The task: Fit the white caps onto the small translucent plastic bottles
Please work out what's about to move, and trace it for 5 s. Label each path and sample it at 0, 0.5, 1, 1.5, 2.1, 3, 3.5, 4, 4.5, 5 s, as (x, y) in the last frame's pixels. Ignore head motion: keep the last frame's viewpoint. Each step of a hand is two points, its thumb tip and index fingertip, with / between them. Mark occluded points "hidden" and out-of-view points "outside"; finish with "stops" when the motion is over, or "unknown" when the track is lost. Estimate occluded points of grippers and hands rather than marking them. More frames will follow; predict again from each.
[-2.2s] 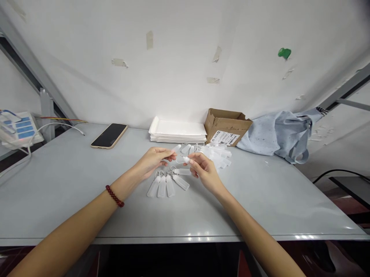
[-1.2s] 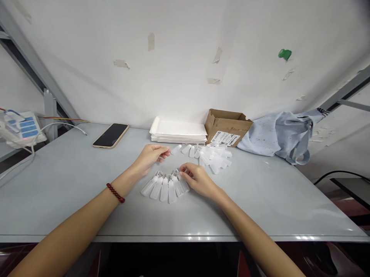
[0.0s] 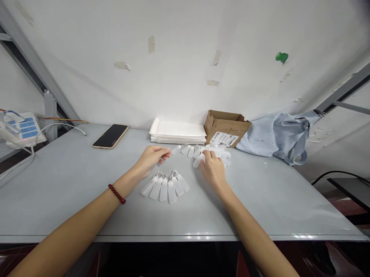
translucent plastic piece with white cap: hidden (203, 157) (201, 156) (194, 164) (197, 165) (195, 165) (195, 165) (195, 165) (193, 164) (190, 165)
left hand: (171, 149)/(171, 154) (172, 149)/(172, 154) (172, 150)/(172, 155) (177, 153)/(178, 153) (179, 156)/(179, 157) (183, 161)/(183, 160) stops
right hand: (206, 160)/(202, 155) (203, 163)/(203, 159) (200, 159)/(202, 154) (197, 161)/(192, 160) (198, 161)/(192, 162) (197, 161)/(192, 163) (197, 162)/(192, 164) (196, 161)/(192, 164) (194, 162)/(192, 165) (192, 161)/(191, 167)

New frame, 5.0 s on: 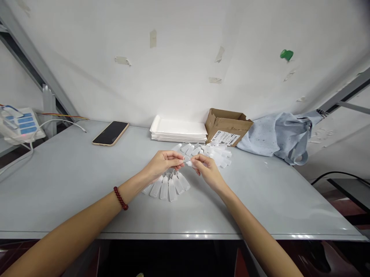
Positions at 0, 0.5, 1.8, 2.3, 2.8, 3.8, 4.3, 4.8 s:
translucent plastic piece with white cap: (191, 164) (191, 165) (192, 165) (192, 167) (191, 164) (191, 181) stops
left hand: (184, 161)/(184, 160) (185, 163)/(185, 161) (186, 163)/(183, 168) (187, 165)/(183, 170) (186, 160)/(182, 167) (181, 157)/(180, 158) stops
right hand: (193, 160)/(192, 166) (192, 161)/(191, 167) (193, 161)/(193, 167) (193, 162)/(193, 168) (192, 159)/(191, 167) (187, 172)/(189, 178) (205, 156)/(204, 157) (208, 153)/(206, 149)

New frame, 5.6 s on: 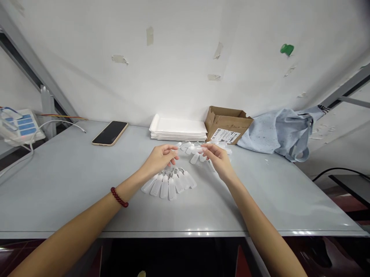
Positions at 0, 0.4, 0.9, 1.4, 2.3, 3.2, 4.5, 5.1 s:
translucent plastic piece with white cap: (200, 149) (197, 151) (196, 152) (194, 153) (192, 155) stops
left hand: (179, 152)/(179, 150) (180, 151)/(180, 151) (182, 153)/(182, 154) (182, 153)/(182, 154) (181, 155)/(181, 156) (181, 158)/(181, 159) stops
right hand: (204, 149)/(200, 147) (204, 149)/(199, 150) (202, 151)/(198, 150) (202, 151)/(198, 151) (200, 152)/(196, 154) (197, 154)/(193, 157) (196, 154)/(192, 158) (199, 152)/(194, 157)

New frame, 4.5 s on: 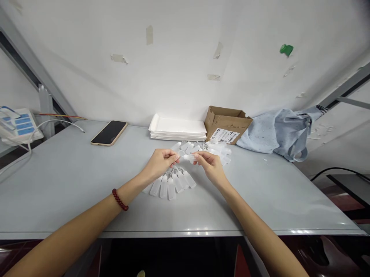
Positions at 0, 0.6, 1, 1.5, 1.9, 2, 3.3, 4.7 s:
translucent plastic piece with white cap: (189, 158) (191, 156) (190, 156) (186, 158) (172, 164) (170, 164) (161, 175) (161, 175)
translucent plastic piece with white cap: hidden hidden hidden hidden hidden hidden (197, 153) (191, 159)
left hand: (182, 155)/(180, 162) (181, 152)/(182, 160) (183, 153)/(182, 161) (180, 151)/(179, 159) (167, 152)/(164, 158) (164, 154)/(161, 159) (170, 157)/(164, 161) (180, 157)/(179, 158)
right hand: (195, 154)/(191, 158) (198, 152)/(194, 157) (197, 152)/(193, 156) (192, 158)/(187, 161) (194, 159)/(189, 158) (194, 160)/(188, 158) (199, 155)/(201, 155) (190, 162)/(190, 158)

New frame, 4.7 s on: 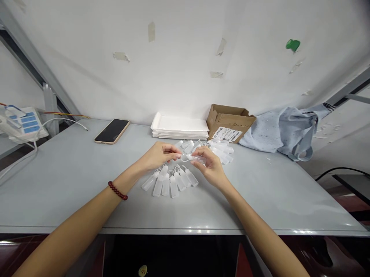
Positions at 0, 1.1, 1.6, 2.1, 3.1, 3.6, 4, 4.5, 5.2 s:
left hand: (182, 156)/(181, 157) (182, 157)/(181, 158) (183, 157)/(181, 159) (183, 159)/(182, 160) (183, 156)/(183, 157) (184, 158)/(182, 163) stops

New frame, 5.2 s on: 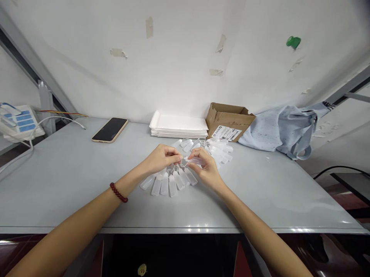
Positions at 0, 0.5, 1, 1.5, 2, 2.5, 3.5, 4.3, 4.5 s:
translucent plastic piece with white cap: (192, 160) (191, 159) (177, 162) (170, 171) stops
left hand: (184, 158)/(182, 163) (183, 156)/(179, 163) (176, 148)/(171, 154) (172, 155)/(171, 158) (174, 152)/(174, 156) (175, 154)/(174, 158) (177, 145)/(178, 151) (180, 147)/(181, 153) (180, 147)/(181, 153)
right hand: (188, 162)/(189, 160) (187, 162)/(188, 160) (185, 163)/(183, 164) (200, 158)/(191, 150) (196, 157)/(191, 152) (200, 155)/(193, 150) (200, 149)/(199, 149) stops

